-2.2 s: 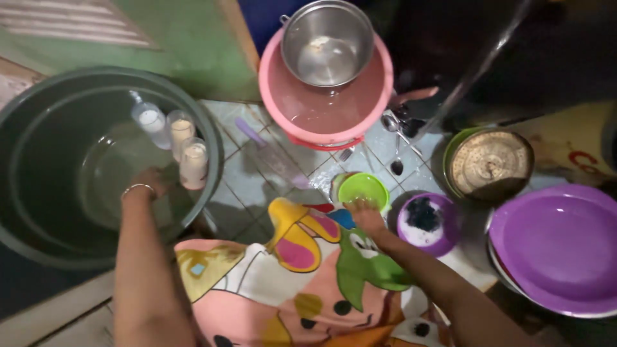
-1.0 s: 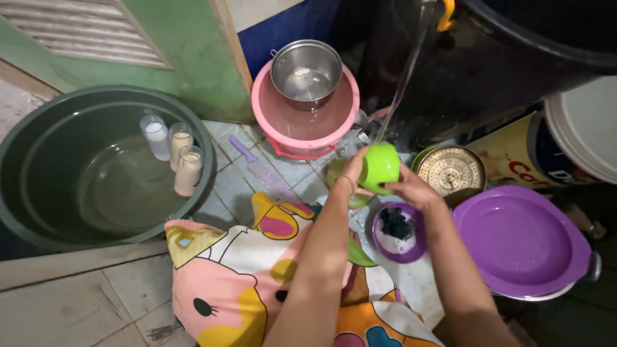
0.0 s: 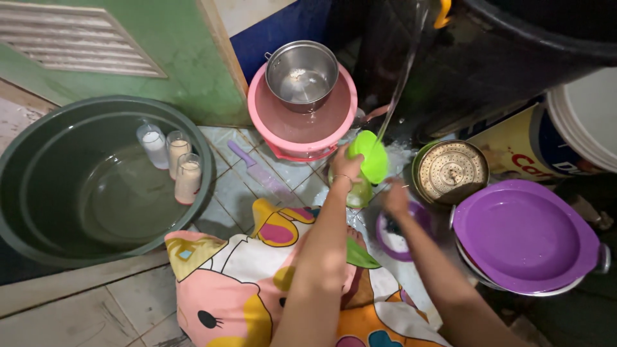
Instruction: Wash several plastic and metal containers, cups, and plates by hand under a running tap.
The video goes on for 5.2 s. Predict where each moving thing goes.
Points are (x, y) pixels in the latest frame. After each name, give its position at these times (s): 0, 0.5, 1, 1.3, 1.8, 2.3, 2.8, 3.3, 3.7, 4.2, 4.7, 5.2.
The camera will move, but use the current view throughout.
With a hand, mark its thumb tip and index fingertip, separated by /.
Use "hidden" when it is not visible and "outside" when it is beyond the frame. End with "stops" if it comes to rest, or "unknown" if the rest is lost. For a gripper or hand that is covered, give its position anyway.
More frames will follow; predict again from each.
small green plastic bowl: (369, 156) (346, 143) (179, 153) (139, 188) (145, 177) (153, 198) stops
green oval plastic dish: (356, 193) (353, 187) (157, 233) (155, 201) (139, 179) (231, 190) (385, 156) (416, 165) (453, 165) (437, 163) (409, 162) (409, 166)
left hand: (363, 156)/(353, 145) (342, 164)/(341, 128) (191, 160)/(187, 139) (167, 160)/(161, 153) (161, 166)/(155, 155) (259, 103)/(244, 90) (366, 131)/(370, 133) (370, 148)/(374, 152) (367, 162)/(364, 153) (359, 164)/(363, 144) (356, 164)/(355, 144) (358, 163)/(358, 142)
right hand: (388, 189)/(392, 178) (349, 213)/(350, 207) (292, 172)/(291, 167) (240, 155)/(238, 152) (240, 148)/(237, 140) (340, 142)/(328, 139) (386, 131)/(379, 122) (369, 173)/(375, 159) (376, 192)/(371, 180) (394, 160)/(399, 156) (380, 154)/(376, 146) (382, 153)/(379, 144)

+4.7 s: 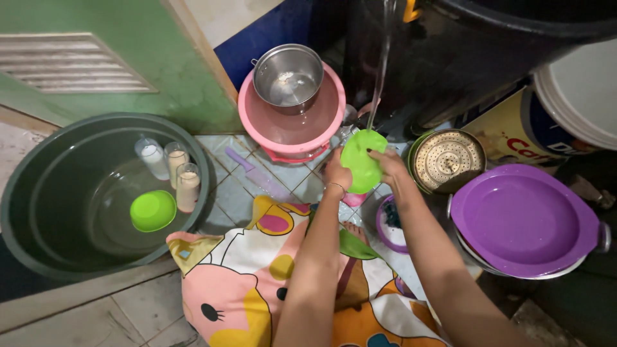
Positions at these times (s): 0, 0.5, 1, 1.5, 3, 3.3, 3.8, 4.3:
green oval plastic dish: (362, 160) (364, 156) (335, 148) (330, 141) (362, 151) (338, 163) (333, 160) (286, 151)
small pink plastic dish: (352, 196) (352, 196) (353, 190) (352, 165) (372, 158) (349, 177) (346, 173) (286, 174)
left hand: (344, 165)/(342, 145) (345, 164)/(343, 143) (330, 173)/(317, 140) (329, 164)/(311, 137) (356, 174)/(354, 146) (347, 184)/(332, 156) (343, 182)/(325, 152) (273, 162)/(264, 153)
right hand: (368, 153)/(364, 146) (370, 153)/(366, 143) (359, 216)/(354, 200) (368, 153)/(363, 155) (385, 136)/(381, 141) (381, 169)/(385, 170) (417, 174)/(420, 172) (297, 156)/(286, 163)

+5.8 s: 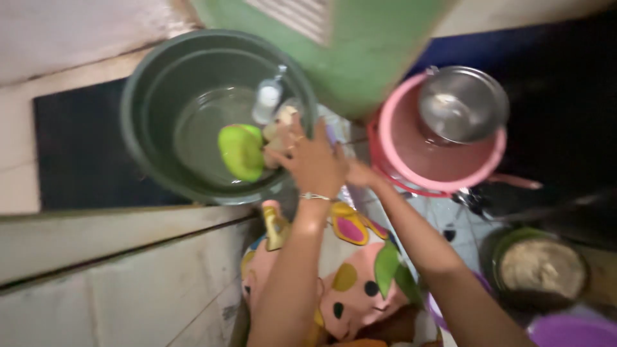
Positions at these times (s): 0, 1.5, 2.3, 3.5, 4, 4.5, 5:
large purple plastic plate: (574, 333) outside (462, 231) (443, 201) (463, 247) (456, 227) (441, 225)
left hand: (340, 148)/(322, 120) (458, 249)/(456, 241) (448, 210)/(439, 209) (436, 198)/(423, 195) (424, 198)/(424, 196) (438, 229)/(436, 203) (441, 223)/(441, 193)
right hand: (333, 185)/(330, 176) outside (467, 204)/(497, 205) (483, 213)/(479, 205) (514, 276)/(507, 260) (489, 331)/(518, 333) (492, 340)/(499, 337)

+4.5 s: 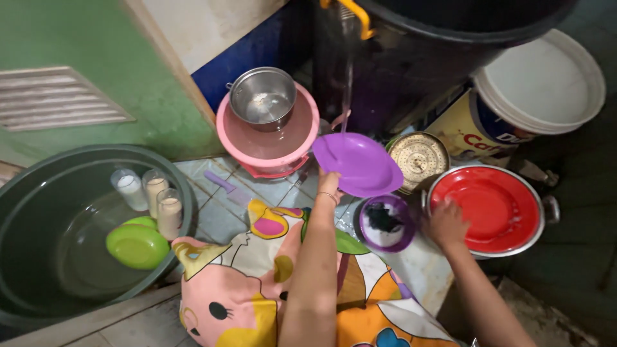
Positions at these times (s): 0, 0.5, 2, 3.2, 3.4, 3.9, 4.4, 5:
large purple plastic plate: (358, 164) (347, 169) (318, 172) (313, 168) (327, 173) (350, 153) (311, 157) (254, 127)
red plastic plate: (485, 209) (481, 207) (332, 155) (345, 145) (344, 161) (394, 156) (382, 161) (341, 146)
left hand: (341, 173)/(329, 157) (336, 168)/(322, 147) (322, 170)/(298, 152) (323, 171)/(295, 154) (320, 169)/(303, 144) (330, 162)/(321, 139) (289, 153)/(284, 130) (271, 164)/(240, 140)
right hand: (422, 217)/(439, 202) (440, 223)/(444, 217) (335, 146)/(334, 142) (362, 128)/(358, 125) (358, 158)/(353, 147) (395, 175)/(391, 165) (377, 185)/(366, 172) (340, 177)/(327, 164)

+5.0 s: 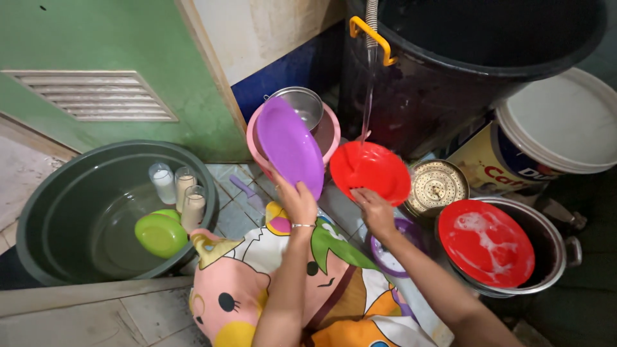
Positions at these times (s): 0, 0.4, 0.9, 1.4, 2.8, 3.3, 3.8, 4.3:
large purple plastic plate: (290, 147) (284, 149) (284, 151) (295, 153) (282, 124) (294, 127) stops
red plastic plate: (370, 173) (363, 165) (368, 176) (357, 175) (310, 152) stops
left hand: (301, 184)/(276, 158) (297, 187)/(267, 169) (296, 186)/(268, 172) (301, 185)/(272, 168) (308, 186)/(284, 171) (310, 187)/(287, 167) stops
right hand: (366, 204)/(354, 189) (361, 191)/(354, 177) (379, 169)/(377, 159) (364, 183)/(361, 169) (456, 258)/(461, 256) (454, 258)/(457, 257) (451, 257)/(456, 247) (454, 245)/(457, 235)

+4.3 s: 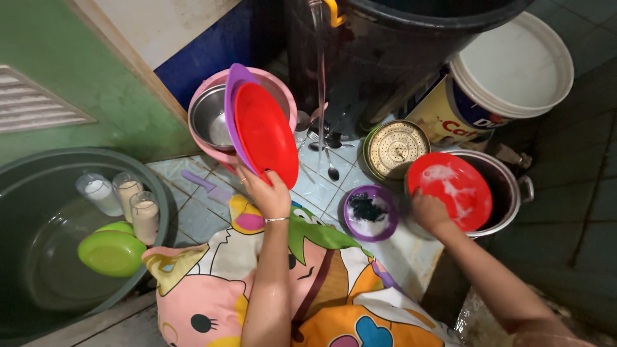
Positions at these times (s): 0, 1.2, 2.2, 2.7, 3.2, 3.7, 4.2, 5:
large purple plastic plate: (233, 108) (231, 112) (218, 103) (216, 107) (229, 113) stops
red plastic plate: (266, 135) (256, 130) (245, 122) (242, 123) (253, 129) (255, 131) stops
red plastic plate: (449, 192) (317, 167) (314, 168) (318, 168) (316, 170) (311, 171) (318, 162) (330, 156)
left hand: (268, 172)/(240, 153) (257, 169)/(229, 152) (253, 165)/(226, 149) (251, 164)/(222, 149) (259, 170)/(232, 151) stops
right hand: (417, 203)/(419, 193) (317, 190)/(310, 185) (329, 170)/(350, 167) (338, 169)/(348, 166) (333, 183)/(333, 175) (334, 169)/(333, 162) (318, 185)/(310, 175) (350, 165)/(352, 155)

